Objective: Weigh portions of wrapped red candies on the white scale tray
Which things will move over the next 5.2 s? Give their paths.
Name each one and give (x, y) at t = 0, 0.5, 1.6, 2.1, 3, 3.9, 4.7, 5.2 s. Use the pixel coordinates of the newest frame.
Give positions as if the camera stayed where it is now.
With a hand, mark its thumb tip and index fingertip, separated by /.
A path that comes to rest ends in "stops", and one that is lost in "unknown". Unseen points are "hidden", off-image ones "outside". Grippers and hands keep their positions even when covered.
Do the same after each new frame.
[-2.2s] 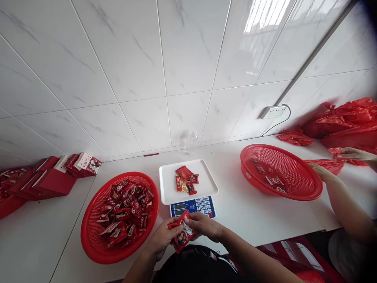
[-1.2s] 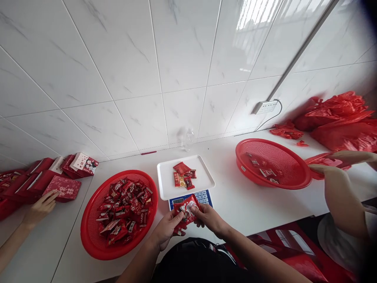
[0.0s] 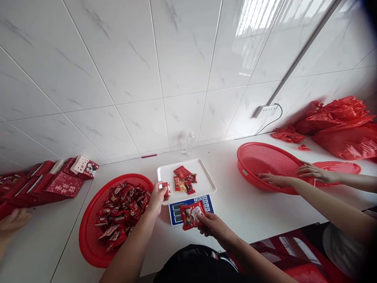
red snack packet with white picture: (193, 215) (189, 219) (188, 222) (189, 221) (167, 221) (170, 222) (170, 225) (166, 229)
small red and white candy: (166, 189) (134, 212) hidden hidden hidden hidden hidden hidden
left hand: (168, 186)/(165, 182) (133, 212)/(123, 204) (131, 211)/(133, 207) (136, 210)/(136, 207) (165, 215)/(164, 212) (168, 215)/(168, 212) (168, 218)/(168, 216) (164, 222)/(163, 219)
right hand: (197, 211)/(198, 224) (192, 215)/(195, 226) (191, 217)/(194, 228) (192, 217)/(195, 228) (196, 185)/(195, 178) (193, 187)/(193, 177) (184, 184)/(180, 179) (188, 166)/(187, 167)

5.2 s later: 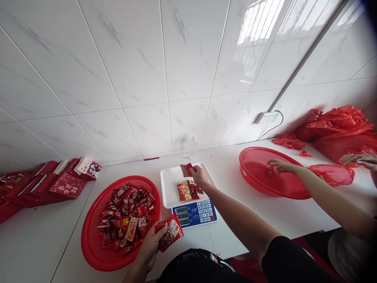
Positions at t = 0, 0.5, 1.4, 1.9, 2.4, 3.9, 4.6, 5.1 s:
red snack packet with white picture: (170, 232) (181, 235) (198, 230) (192, 238) (187, 235) (185, 235) (188, 232) (190, 229)
red plastic basket: (276, 173) (276, 173) (276, 173) (270, 178) (263, 183) stops
yellow and red snack packet: (184, 191) (184, 191) (184, 191) (184, 191) (184, 191) (177, 194) (210, 177) (255, 191)
flat red packet with gold print: (187, 170) (186, 179) (186, 179) (186, 179) (182, 178) (249, 174) stops
left hand: (168, 225)/(167, 222) (179, 228)/(178, 227) (201, 219)/(197, 218) (195, 228)/(190, 227) (189, 223)/(187, 224) (187, 222)/(186, 224) (190, 221)/(187, 222) (194, 220)/(190, 219)
right hand: (192, 169)/(190, 171) (186, 222)/(184, 225) (233, 190)/(231, 185) (239, 186)/(242, 178) (179, 196)/(180, 180) (177, 197)/(179, 183) (213, 176)/(210, 169) (202, 190)/(198, 184)

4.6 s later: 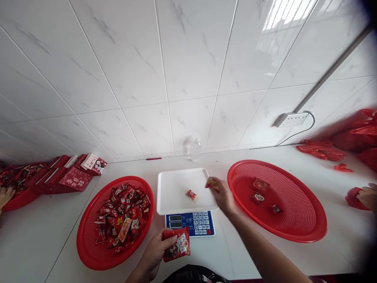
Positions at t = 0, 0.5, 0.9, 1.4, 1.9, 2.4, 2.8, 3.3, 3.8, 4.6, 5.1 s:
red snack packet with white picture: (177, 244) (181, 241) (179, 224) (186, 192) stops
yellow and red snack packet: (211, 185) (264, 207) stops
small red candy with pale label: (191, 194) (191, 194) (207, 194) (237, 192) stops
dark red patterned packet: hidden hidden hidden hidden hidden hidden hidden hidden (179, 220) (197, 208) (194, 206)
small red wrapped candy: hidden hidden hidden hidden hidden hidden hidden hidden (170, 209) (176, 202) (178, 200)
left hand: (177, 236)/(175, 235) (181, 235)/(178, 232) (179, 219)/(175, 215) (145, 206)/(145, 203) (142, 221)/(141, 202) (135, 211)/(136, 202) (140, 210)/(141, 198) (131, 208)/(131, 204) (177, 211)/(173, 206) (179, 207)/(178, 197) (176, 205)/(177, 196)
right hand: (212, 187)/(210, 178) (198, 200)/(195, 192) (212, 199)/(204, 193) (239, 214)/(236, 207) (204, 225)/(200, 221) (200, 230)/(197, 226) (200, 230)/(196, 225) (198, 228)/(194, 225) (176, 223)/(176, 218) (198, 214)/(200, 206) (187, 221)/(188, 209)

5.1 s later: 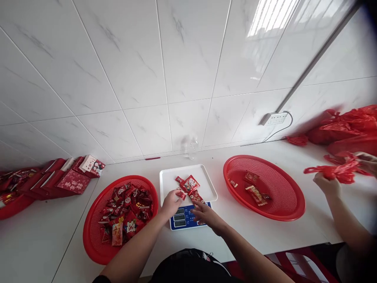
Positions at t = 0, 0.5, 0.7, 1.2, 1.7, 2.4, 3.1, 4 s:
red plastic basket: hidden hidden hidden hidden (34, 239) (34, 239) (34, 239) (202, 184)
puffy red packet with gold emblem: hidden hidden hidden hidden hidden (146, 209) (156, 213) (169, 228)
left hand: (180, 198)/(180, 191) (140, 202)/(140, 199) (146, 201)/(144, 199) (147, 209)/(144, 200) unknown
right hand: (192, 211)/(191, 201) (196, 229)/(194, 224) (194, 228)/(192, 221) (195, 230)/(192, 225) (196, 221)/(195, 216) (194, 228)/(192, 223) (188, 226)/(185, 217) (227, 208)/(218, 203)

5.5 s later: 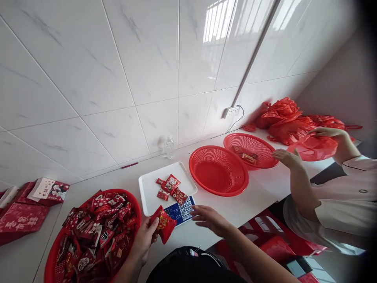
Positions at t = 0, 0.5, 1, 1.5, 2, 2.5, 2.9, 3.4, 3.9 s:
puffy red packet with gold emblem: (163, 224) (154, 209) (156, 198) (127, 227) hidden hidden hidden hidden hidden
white and red wrapped candy: hidden hidden hidden hidden hidden hidden (105, 207) (153, 184) (153, 184)
tiny bright red candy: hidden hidden hidden hidden hidden hidden hidden (146, 191) (162, 199)
left hand: (161, 218)/(161, 219) (151, 207)/(151, 205) (152, 207)/(152, 195) (132, 224)/(131, 224) (113, 209)/(113, 203) (111, 216)/(106, 209) (114, 207)/(114, 204) (154, 189)/(151, 188) (167, 212)/(163, 197)
right hand: (196, 206)/(193, 206) (172, 203)/(171, 200) (182, 206)/(177, 199) (177, 201)/(174, 196) (177, 207)/(174, 204) (177, 210)/(173, 206) (176, 212)/(172, 208) (178, 209)/(174, 204) (162, 202)/(161, 195)

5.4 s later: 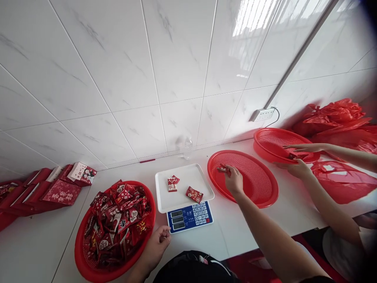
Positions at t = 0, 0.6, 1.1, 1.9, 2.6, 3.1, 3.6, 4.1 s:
red snack packet with white picture: (224, 169) (233, 189) stops
dark red patterned packet: (194, 194) (190, 181) (191, 188) (192, 194) (234, 177) hidden hidden hidden
white and red wrapped candy: (173, 181) (173, 181) (175, 184) (192, 191) (232, 178) (231, 183) stops
left hand: (172, 238)/(173, 231) (168, 242)/(167, 235) (160, 250)/(159, 244) (174, 238)/(173, 231) (152, 221)/(153, 217) (146, 211)/(141, 199) (138, 218)/(139, 213) (146, 212)/(147, 200)
right hand: (226, 174)/(229, 166) (186, 184)/(185, 178) (172, 191)/(171, 185) (189, 194)/(193, 188) (229, 175)/(237, 170) (205, 198)/(204, 189) (206, 204)/(204, 197) (204, 207)/(201, 200)

